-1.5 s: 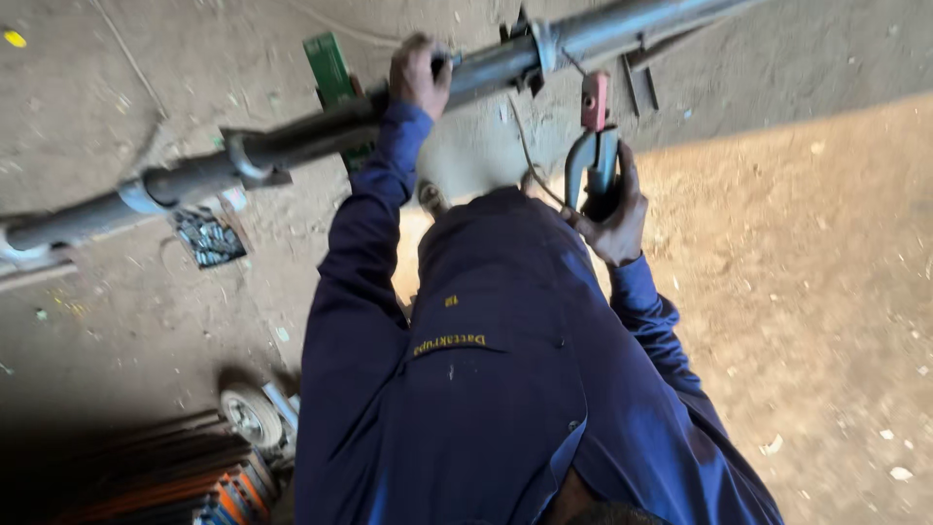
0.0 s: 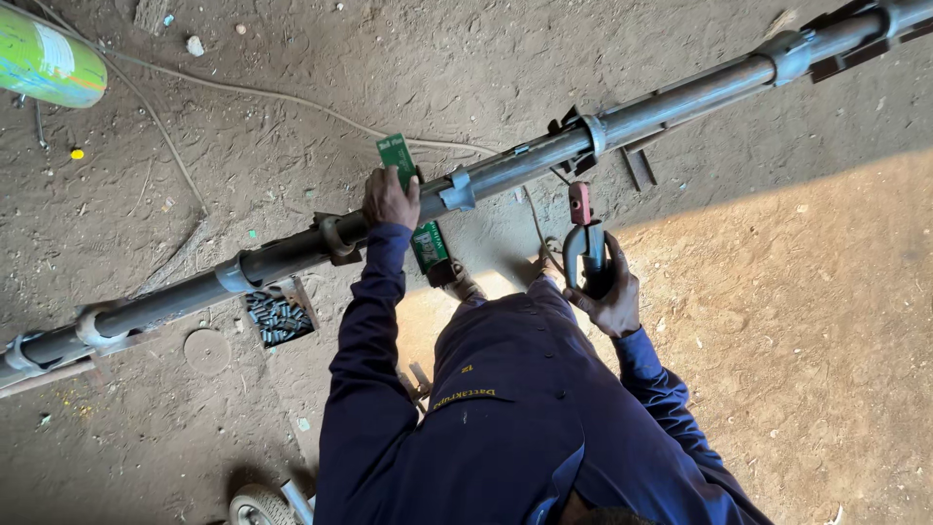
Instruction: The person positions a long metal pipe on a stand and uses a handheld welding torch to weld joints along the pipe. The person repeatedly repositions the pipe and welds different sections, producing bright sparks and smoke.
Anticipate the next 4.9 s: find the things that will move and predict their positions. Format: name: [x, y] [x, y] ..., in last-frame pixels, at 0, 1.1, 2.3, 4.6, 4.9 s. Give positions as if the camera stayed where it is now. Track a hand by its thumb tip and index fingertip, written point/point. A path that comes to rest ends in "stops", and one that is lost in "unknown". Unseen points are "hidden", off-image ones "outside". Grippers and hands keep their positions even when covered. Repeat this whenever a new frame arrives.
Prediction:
welding electrode holder with red tip: [586, 241] [613, 210] [618, 191] [599, 185] [599, 188]
left hand: [413, 179]/[395, 171] [378, 168]/[363, 167] [371, 176]/[358, 178] unknown
right hand: [563, 290]/[609, 234] [599, 264]/[636, 193] [629, 246]/[635, 169] [614, 243]/[613, 163] [616, 246]/[615, 167]

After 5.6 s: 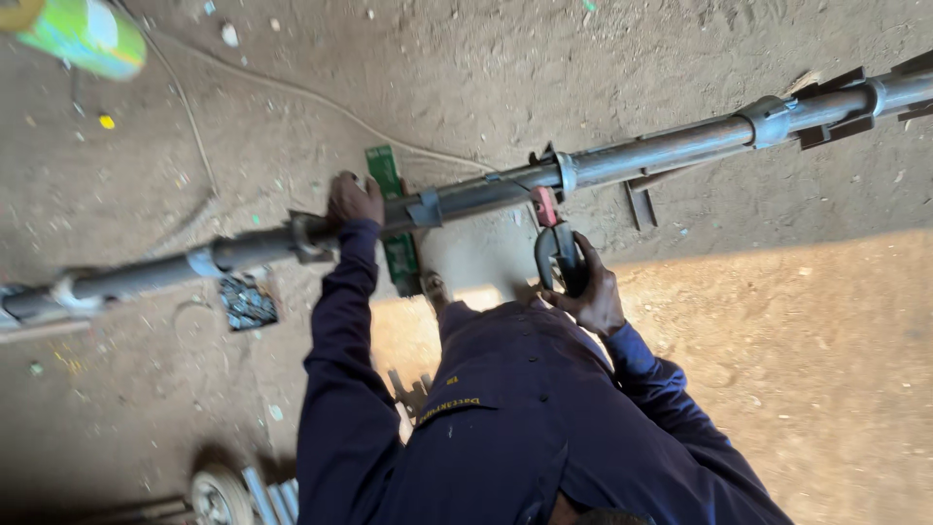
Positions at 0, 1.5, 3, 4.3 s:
long metal pipe with collars: [313, 236] [233, 251] [318, 235] [329, 231]
welding electrode holder with red tip: [555, 244] [490, 287] [453, 268] [380, 195]
left hand: [370, 175]/[355, 178] [330, 202]/[318, 188] [317, 205]/[306, 194] [328, 202]/[311, 185]
right hand: [544, 295]/[578, 234] [476, 324]/[511, 289] [430, 307]/[469, 280] [383, 230]/[395, 198]

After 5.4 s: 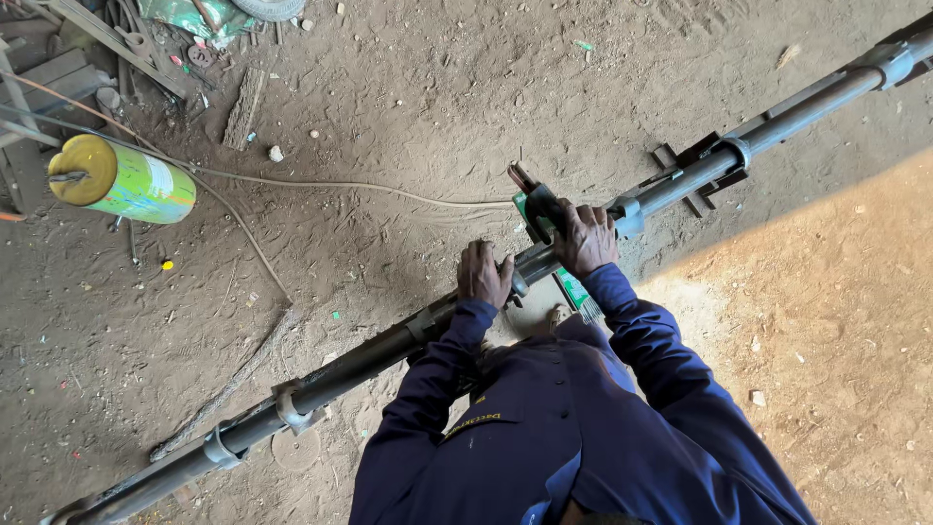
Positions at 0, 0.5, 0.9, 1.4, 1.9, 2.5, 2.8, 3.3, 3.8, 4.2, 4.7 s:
long metal pipe with collars: [507, 276] [509, 278] [507, 279] [505, 282] [502, 281] [503, 283] [501, 283] [498, 285] stops
welding electrode holder with red tip: [539, 207] [537, 209] [536, 207] [538, 202] [538, 200] [538, 201] [532, 209] [531, 210] [539, 204] [617, 242] [622, 278]
left hand: [510, 256]/[491, 245] [505, 256]/[483, 246] [497, 257]/[479, 246] [446, 282]/[426, 267] [449, 280]/[425, 267] [447, 284]/[428, 273] [434, 280]/[417, 276] [411, 291]/[396, 288] [405, 282]/[397, 284] [415, 284]/[406, 289] [420, 300]/[408, 294]
right hand: [555, 234]/[562, 197] [553, 238]/[558, 200] [553, 234]/[560, 198] [554, 233]/[562, 197] [554, 233]/[564, 197] [553, 231]/[565, 196] [550, 237]/[557, 201] [547, 242]/[552, 203] [549, 230]/[564, 203] [606, 280]/[621, 255] [612, 312]/[637, 290]

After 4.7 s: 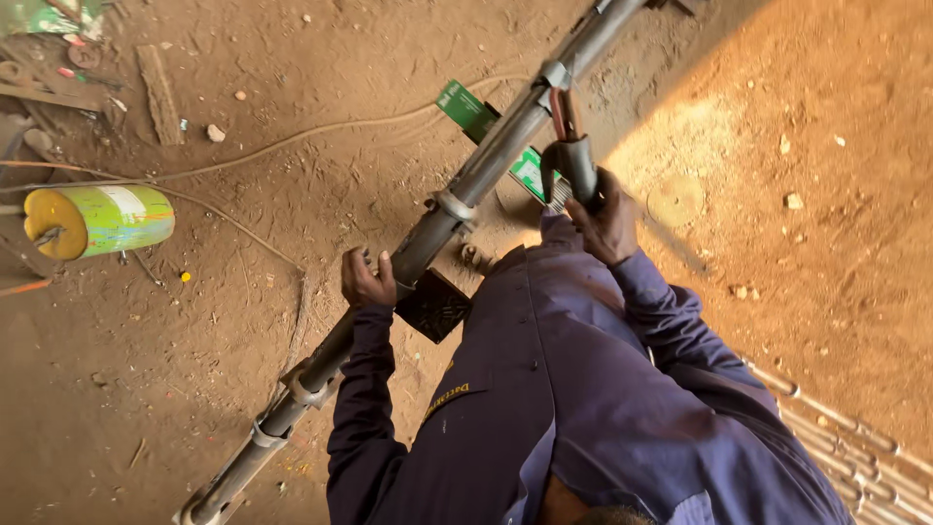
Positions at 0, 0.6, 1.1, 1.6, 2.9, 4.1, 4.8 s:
welding electrode holder with red tip: [571, 156] [595, 111] [595, 100] [596, 100] [595, 100] [602, 84] [604, 70]
right hand: [570, 198]/[592, 163] [588, 150]/[607, 127] [587, 136]/[605, 118] [587, 136]/[599, 120] [584, 134]/[601, 114] [595, 113]/[601, 120] [603, 105]/[606, 110]

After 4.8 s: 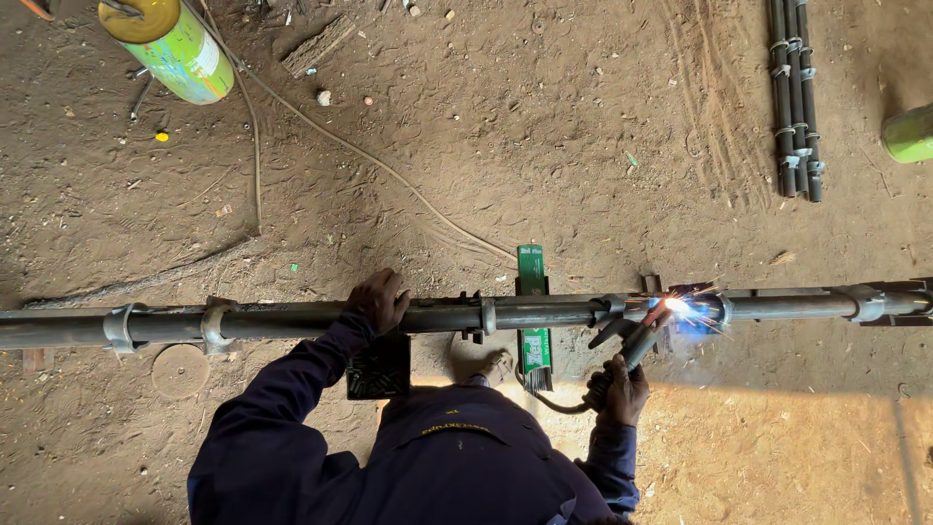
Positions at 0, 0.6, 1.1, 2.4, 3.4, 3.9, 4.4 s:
welding electrode holder with red tip: [636, 338] [633, 340] [633, 339] [629, 341] [629, 407] [638, 403] [661, 431]
left hand: [407, 294]/[398, 283] [405, 293]/[398, 283] [405, 292]/[397, 284] [407, 292]/[398, 283] [400, 290]/[391, 282] [430, 305]/[422, 283] [589, 328]/[605, 286]
right hand: [619, 356]/[617, 361] [617, 355]/[613, 361] [615, 354]/[613, 363] [615, 353]/[608, 360] [610, 417]/[611, 409] [617, 416]/[621, 416] [659, 451]/[651, 437]

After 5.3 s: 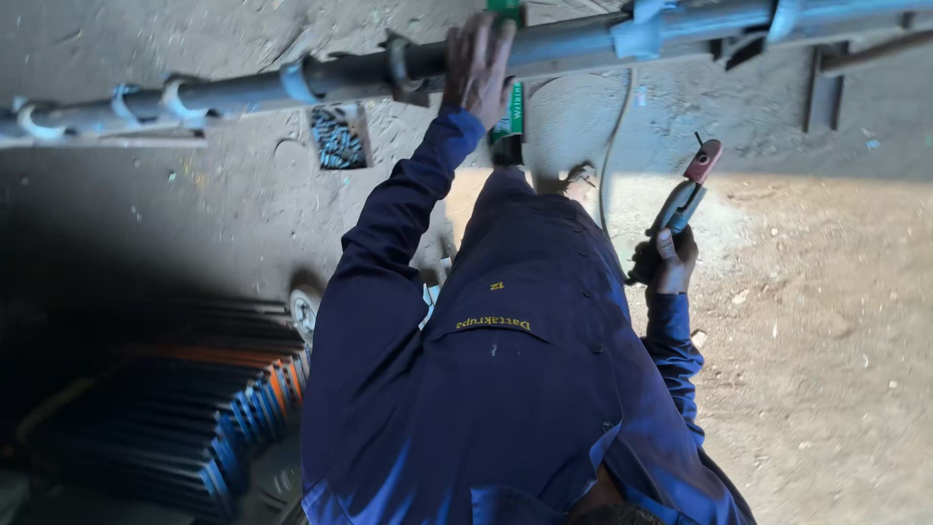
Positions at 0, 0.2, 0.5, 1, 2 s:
welding electrode holder with red tip: [676, 207] [649, 198] [621, 185] [549, 190] [467, 173]
left hand: [519, 73]/[506, 5] [440, 84]/[421, 25] [421, 89]/[412, 33] [418, 90]/[421, 31] [429, 79]/[426, 26]
right hand: [664, 228]/[657, 228] [631, 224]/[638, 222] [597, 224]/[617, 209] [522, 231]/[549, 213] [433, 213]/[470, 190]

